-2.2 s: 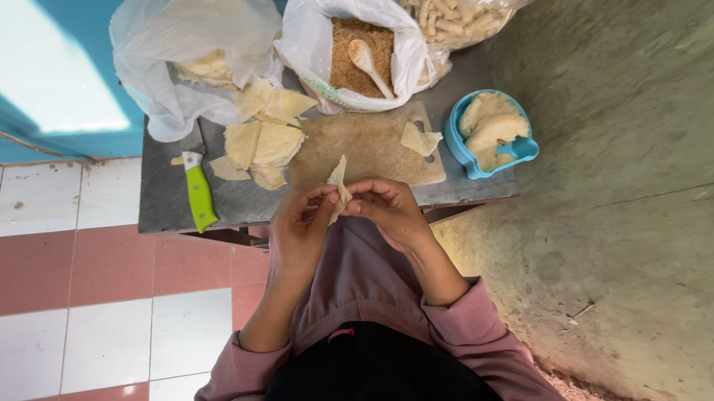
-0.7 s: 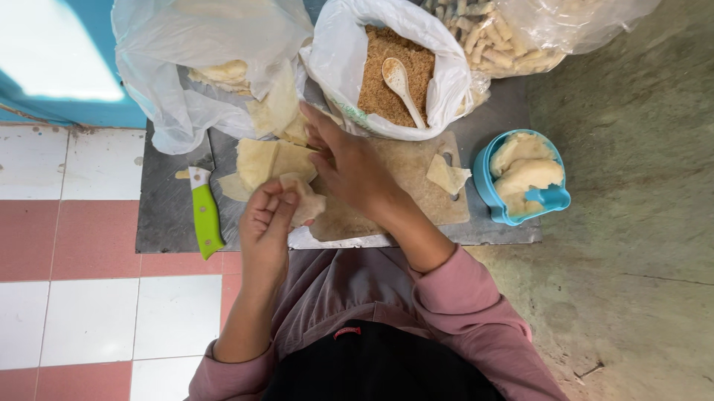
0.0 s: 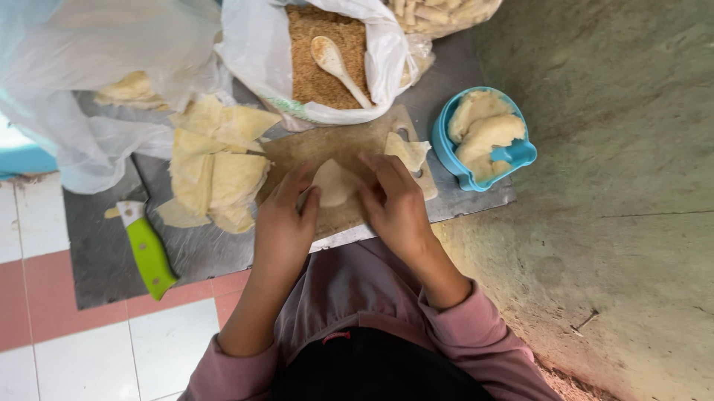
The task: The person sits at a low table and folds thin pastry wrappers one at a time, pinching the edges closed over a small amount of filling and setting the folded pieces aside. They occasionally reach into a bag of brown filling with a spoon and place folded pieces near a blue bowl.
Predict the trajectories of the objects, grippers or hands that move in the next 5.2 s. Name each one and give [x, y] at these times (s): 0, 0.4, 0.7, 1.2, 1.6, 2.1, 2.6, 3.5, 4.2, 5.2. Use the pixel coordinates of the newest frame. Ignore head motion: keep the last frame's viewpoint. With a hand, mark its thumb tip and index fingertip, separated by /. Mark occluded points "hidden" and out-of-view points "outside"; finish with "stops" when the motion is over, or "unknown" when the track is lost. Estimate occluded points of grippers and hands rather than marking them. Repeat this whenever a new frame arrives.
thin pastry wrapper: [334, 183] [323, 200] stops
torn pastry wrapper: [406, 151] [409, 151] [377, 186] [360, 210] [352, 212] [318, 196] [208, 169] stops
left hand: [318, 191]/[310, 163] [318, 199]/[297, 168] [346, 213]/[333, 176] [341, 209]/[342, 200] [336, 208]/[335, 198] [286, 187]/[290, 182] [321, 213]/[311, 197] [323, 218]/[328, 204] [338, 235]/[331, 209] [325, 209]/[311, 200]
right hand: [365, 190]/[367, 160] [416, 177]/[419, 160] [401, 182]/[393, 184] [374, 199]/[367, 189] [372, 197]/[372, 201] [397, 165]/[395, 161] [358, 202]/[361, 193] [476, 187]/[487, 175] [408, 195]/[395, 182] [411, 190]/[391, 164]

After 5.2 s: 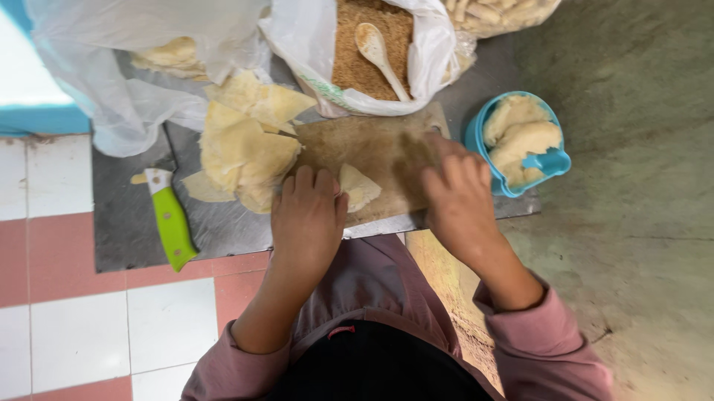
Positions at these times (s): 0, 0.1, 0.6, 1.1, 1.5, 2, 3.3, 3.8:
white plastic spoon: [379, 57] [379, 57] [379, 57] [378, 55] [374, 57] [387, 64] [384, 153] [370, 78]
left hand: [345, 199]/[333, 188] [344, 195]/[337, 188] [343, 199]/[324, 200] [344, 195]/[329, 193] [342, 200]/[333, 192] [341, 198]/[333, 189] [338, 204]/[334, 188] [344, 204]/[338, 190]
right hand: [433, 190]/[417, 161] [470, 207]/[457, 172] [511, 200]/[514, 195] [389, 89]/[401, 83] [402, 75]/[404, 70] [414, 49]/[410, 50] [427, 178]/[422, 175] [400, 88]/[411, 59]

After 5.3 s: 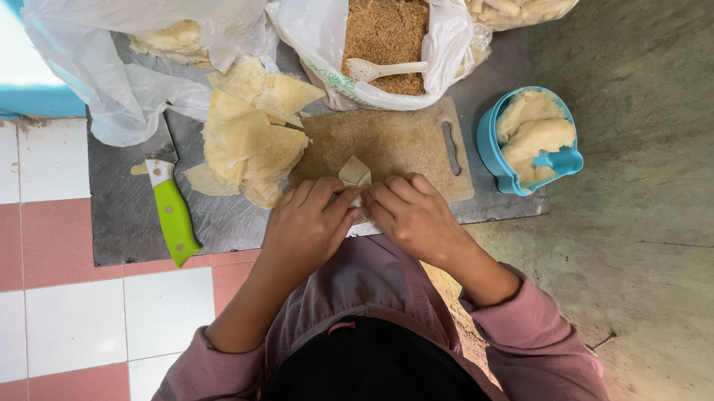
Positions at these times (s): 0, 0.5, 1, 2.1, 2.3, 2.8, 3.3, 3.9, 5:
left hand: [355, 214]/[355, 192] [352, 182]/[340, 178] [349, 181]/[337, 178] [352, 200]/[355, 188] [352, 197]/[352, 185] [349, 194]/[347, 184] [347, 184]/[345, 176] [345, 190]/[342, 170] [344, 172]/[342, 167]
right hand: [375, 212]/[368, 196] [365, 185]/[364, 177] [362, 182]/[365, 173] [372, 191]/[363, 178] [370, 186]/[368, 174] [370, 197]/[368, 182] [364, 180]/[364, 171] [360, 192]/[357, 179] [358, 191]/[356, 179]

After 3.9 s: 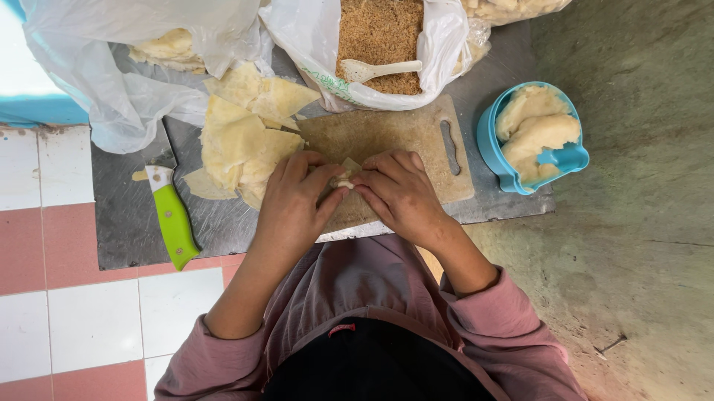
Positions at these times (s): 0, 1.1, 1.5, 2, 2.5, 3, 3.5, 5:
thin pastry wrapper: [348, 176] [352, 180] [346, 172] [344, 170] [338, 157] [359, 113] hidden hidden
left hand: [343, 192]/[340, 172] [341, 173]/[339, 169] [342, 183]/[339, 175] [331, 187]/[329, 148] [301, 176]/[298, 122] [268, 175]/[248, 137] [244, 175]/[223, 144] [217, 131]/[197, 98]
right hand: [359, 193]/[355, 180] [356, 193]/[353, 181] [354, 184]/[350, 169] [371, 190]/[348, 155] [353, 170]/[346, 149] [375, 121]/[380, 106] outside [284, 117]/[269, 103]

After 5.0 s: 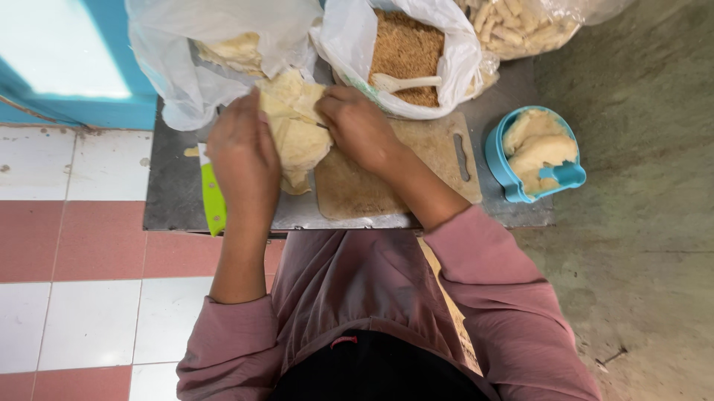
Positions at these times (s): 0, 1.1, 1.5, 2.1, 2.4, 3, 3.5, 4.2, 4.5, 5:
triangular pastry wrapper: [292, 98] [386, 147] [385, 153] [387, 169] stops
small pastry wrapper scrap: hidden [317, 126] [341, 125] stops
left hand: [265, 119]/[254, 90] [308, 136]/[311, 117] [368, 173]/[369, 131] [342, 185]/[346, 171] [350, 162]/[368, 145] [363, 169]/[355, 166] [361, 173]/[353, 168] [351, 185]/[356, 166] [353, 181]/[354, 163] [353, 169]/[355, 159]
right hand: [321, 116]/[310, 103] [402, 139]/[394, 125] [403, 148]/[397, 140] [444, 177]/[424, 168] [501, 177]/[496, 159] [509, 197]/[515, 188] [511, 207]/[521, 195] [410, 177]/[388, 153] [417, 179]/[398, 146] [443, 153]/[431, 126]

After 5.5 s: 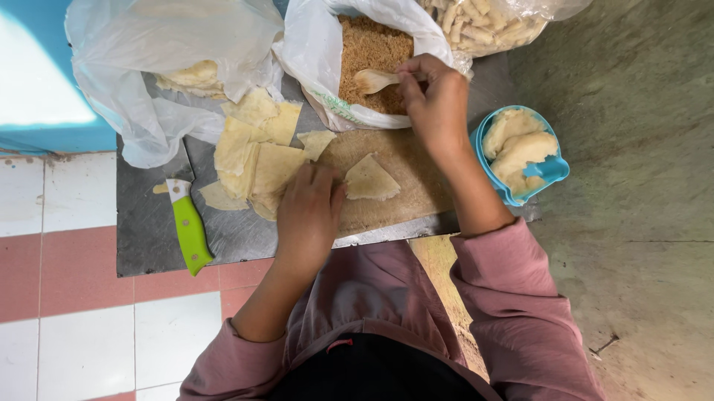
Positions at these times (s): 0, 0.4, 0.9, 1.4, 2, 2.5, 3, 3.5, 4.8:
white plastic spoon: [385, 79] [395, 83] [408, 93] [408, 94] [386, 181] [395, 140] [380, 75] stops
left hand: [344, 187]/[335, 176] [345, 190]/[336, 183] [348, 186]/[336, 188] [345, 190]/[339, 187] [342, 189]/[336, 186] [357, 190]/[352, 185] [356, 194]/[358, 187] [356, 193]/[353, 177] [359, 194]/[358, 179]
right hand: [399, 73]/[396, 71] [419, 73]/[414, 75] [434, 84]/[428, 86] [438, 83]/[432, 86] [420, 194]/[415, 185] [417, 156]/[418, 147] [409, 96]/[419, 54] [390, 185]/[396, 180] [372, 189]/[372, 181]

